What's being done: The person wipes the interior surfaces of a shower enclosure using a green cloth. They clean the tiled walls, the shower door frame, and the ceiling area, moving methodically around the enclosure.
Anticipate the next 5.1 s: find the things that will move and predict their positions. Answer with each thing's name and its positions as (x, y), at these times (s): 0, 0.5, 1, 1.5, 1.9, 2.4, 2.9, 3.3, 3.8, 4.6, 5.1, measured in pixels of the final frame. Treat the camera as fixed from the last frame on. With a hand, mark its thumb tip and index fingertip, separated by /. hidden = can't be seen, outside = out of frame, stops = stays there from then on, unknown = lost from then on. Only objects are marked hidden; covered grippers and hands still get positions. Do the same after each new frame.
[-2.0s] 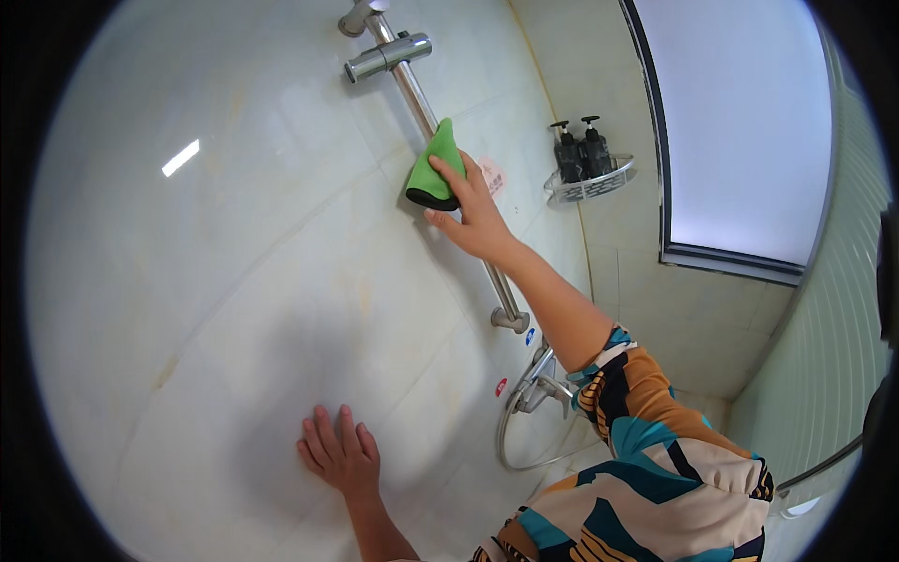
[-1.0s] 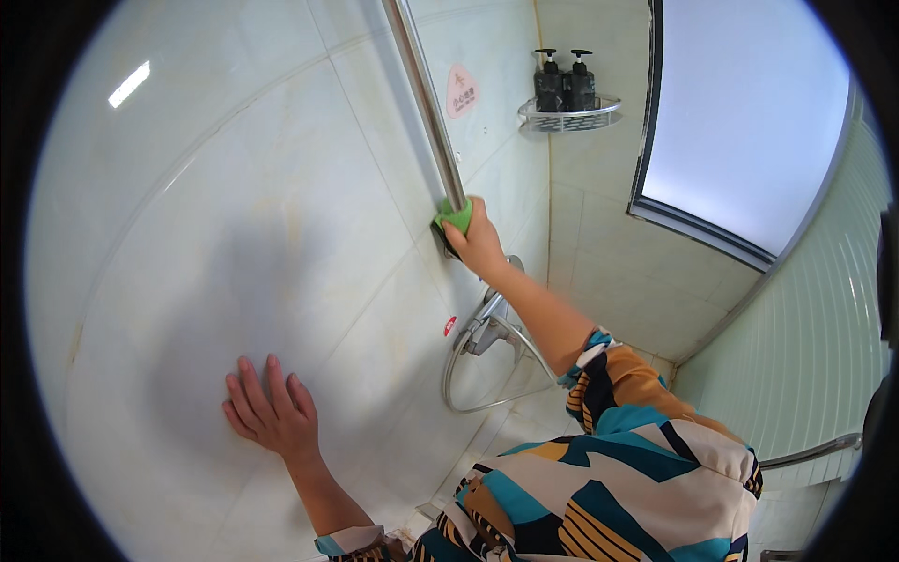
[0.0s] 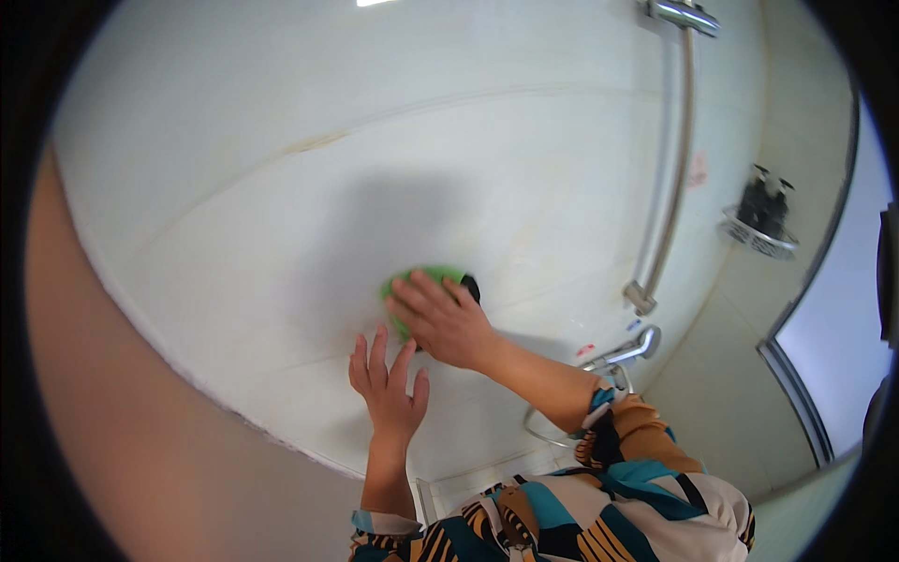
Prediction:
green cloth with black trim: (428, 295) (362, 284) (301, 260) (312, 368) (316, 359) (283, 356) (310, 380) (242, 379) (215, 347) (192, 328) (299, 305)
left hand: (417, 373)/(410, 348) (368, 428)/(345, 407) (354, 446)/(330, 428) (350, 421)/(321, 398) (334, 394)/(311, 376) (308, 356)/(282, 351) (339, 369)/(304, 367) (259, 373)/(225, 371) (238, 345)/(201, 333) (217, 324)/(181, 313) (347, 314)/(309, 284)
right hand: (415, 331)/(393, 304) (350, 318)/(324, 282) (301, 281)/(268, 265) (323, 383)/(289, 374) (342, 379)/(318, 367) (365, 356)/(354, 352) (337, 325)/(328, 323) (339, 324)/(333, 323) (340, 324)/(330, 323) (344, 326)/(335, 326) (354, 341)/(342, 340)

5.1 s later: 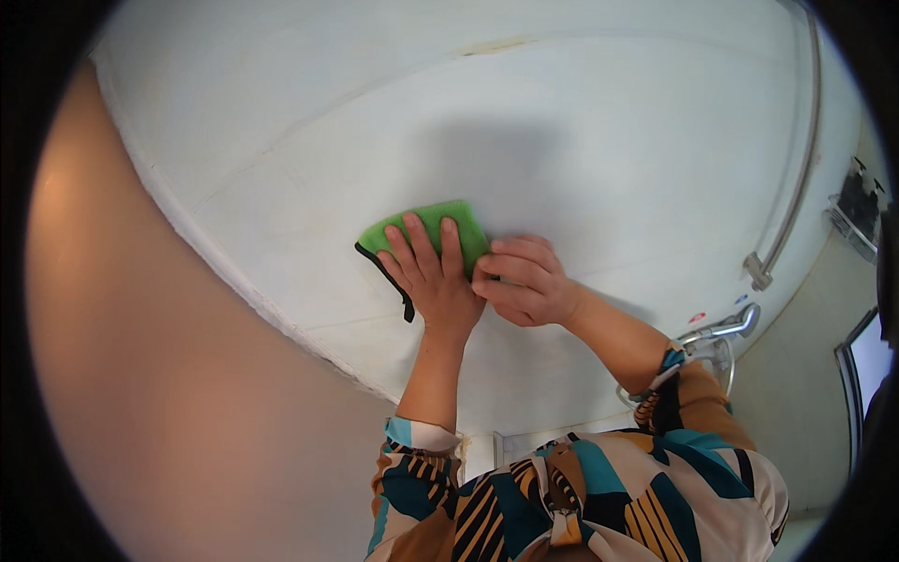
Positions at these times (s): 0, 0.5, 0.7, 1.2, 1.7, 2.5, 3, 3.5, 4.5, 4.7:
green cloth with black trim: (424, 244) (441, 259) (460, 291) (505, 345) (516, 371) (494, 431) (420, 498) (395, 541) (360, 530) (362, 537)
left hand: (481, 256)/(440, 221) (458, 278)/(423, 244) (442, 306)/(394, 280) (481, 360)/(461, 327) (481, 378)/(469, 352) (484, 448)/(462, 432) (409, 506)/(401, 507) (372, 531)/(372, 528) (344, 532)/(320, 518) (343, 542)/(328, 531)
right hand: (492, 288)/(482, 286) (476, 269)/(485, 246) (491, 285)/(505, 274) (517, 326)/(518, 316) (536, 343)/(529, 337) (507, 400)/(503, 399) (433, 494)/(424, 478) (382, 532)/(377, 522) (361, 515)/(352, 503) (363, 522)/(353, 514)

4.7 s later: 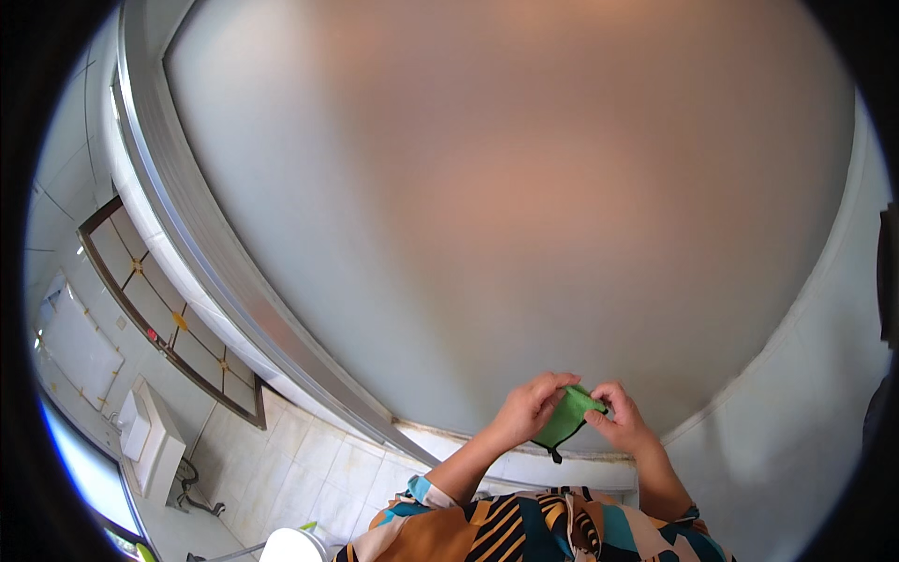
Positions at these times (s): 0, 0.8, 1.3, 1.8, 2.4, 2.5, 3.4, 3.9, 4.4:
green cloth with black trim: (567, 417) (520, 403) (533, 395) (543, 392) (646, 297) (651, 299) (685, 303) (677, 281) (665, 289)
left hand: (558, 395)/(574, 379) (516, 378)/(517, 371) (517, 382)/(517, 364) (534, 370)/(529, 365) (635, 300)/(634, 284) (637, 315)/(635, 291) (600, 306)/(599, 269) (614, 296)/(622, 263) (619, 298)/(624, 264)
right hand: (586, 416)/(595, 402) (548, 401)/(553, 393) (554, 383)/(557, 370) (574, 373)/(582, 354) (615, 323)/(648, 301) (627, 321)/(657, 303) (676, 319)/(687, 300) (663, 298)/(679, 274) (664, 302)/(668, 283)

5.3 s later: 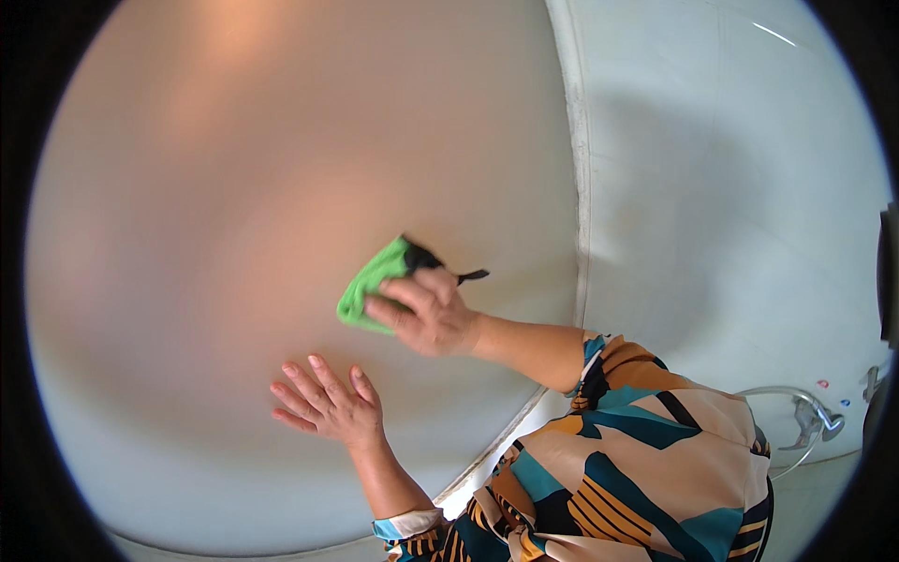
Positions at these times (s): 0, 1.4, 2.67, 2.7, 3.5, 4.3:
green cloth with black trim: (385, 285) (421, 201) (363, 317) (369, 303) (446, 151) (390, 265)
left hand: (350, 370)/(307, 352) (345, 382)/(307, 369) (349, 374)/(321, 363) (349, 375)/(321, 363) (351, 367)/(328, 354) (370, 363)/(343, 348)
right hand: (389, 318)/(369, 300) (398, 252)/(400, 200) (363, 351)/(338, 335) (368, 345)/(344, 327) (426, 197)/(420, 159) (380, 305)/(361, 278)

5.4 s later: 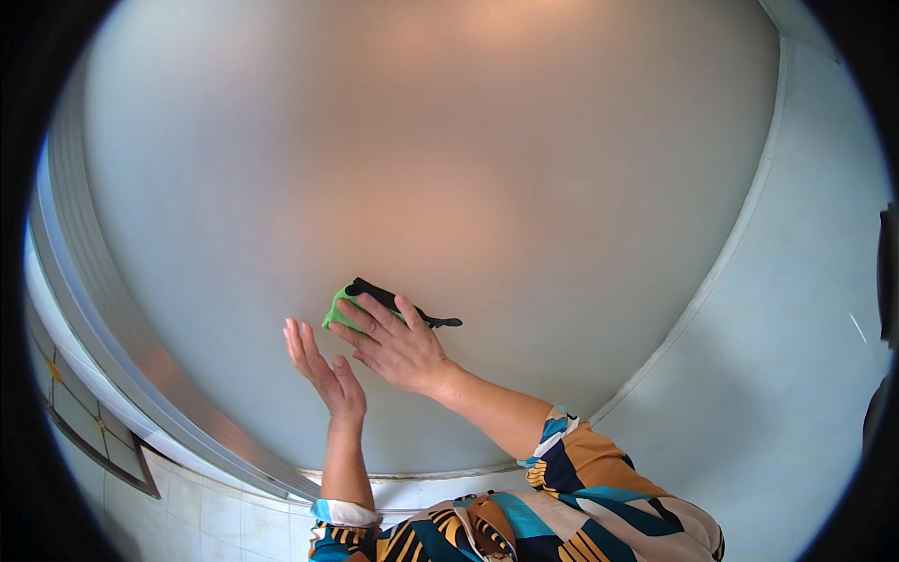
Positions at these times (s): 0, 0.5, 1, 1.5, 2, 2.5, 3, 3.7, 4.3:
green cloth with black trim: (357, 306) (638, 335) (641, 350) (561, 370) (445, 473) (760, 382) (109, 339) (600, 185) (120, 303)
left hand: (337, 354)/(303, 325) (373, 399)/(341, 363) (402, 399)/(361, 361) (322, 510)/outside unknown
right hand: (360, 355)/(338, 321) (610, 348)/(640, 318) (587, 373)/(618, 329) (501, 422)/(487, 390) (439, 509)/(375, 501) (643, 438)/(738, 347) (143, 425)/(90, 372) (435, 313)/(493, 126) (115, 347)/(84, 308)

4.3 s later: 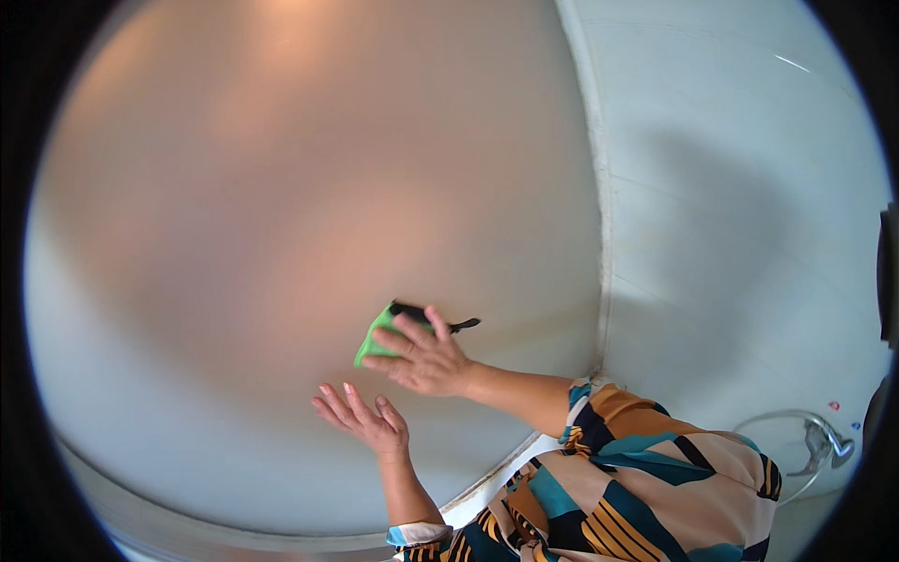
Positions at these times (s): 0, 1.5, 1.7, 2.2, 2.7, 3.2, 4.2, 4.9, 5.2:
green cloth with black trim: (389, 332) (393, 375) (428, 322) (489, 291) (377, 400) (387, 360) (353, 409) (327, 443) (370, 465)
left hand: (377, 398)/(346, 382) (360, 404)/(339, 386) (364, 405)/(341, 388) (366, 397)/(351, 381) (350, 423)/(313, 419) (386, 398)/(349, 398) (397, 467)/(371, 477) (394, 456)/(342, 491) (405, 477)/(340, 498)
right hand: (387, 373)/(363, 359) (390, 409)/(372, 396) (426, 356)/(412, 341) (465, 314)/(472, 283) (395, 413)/(368, 414) (400, 375)/(373, 380) (363, 409)/(341, 408) (332, 469)/(307, 419) (374, 484)/(350, 440)

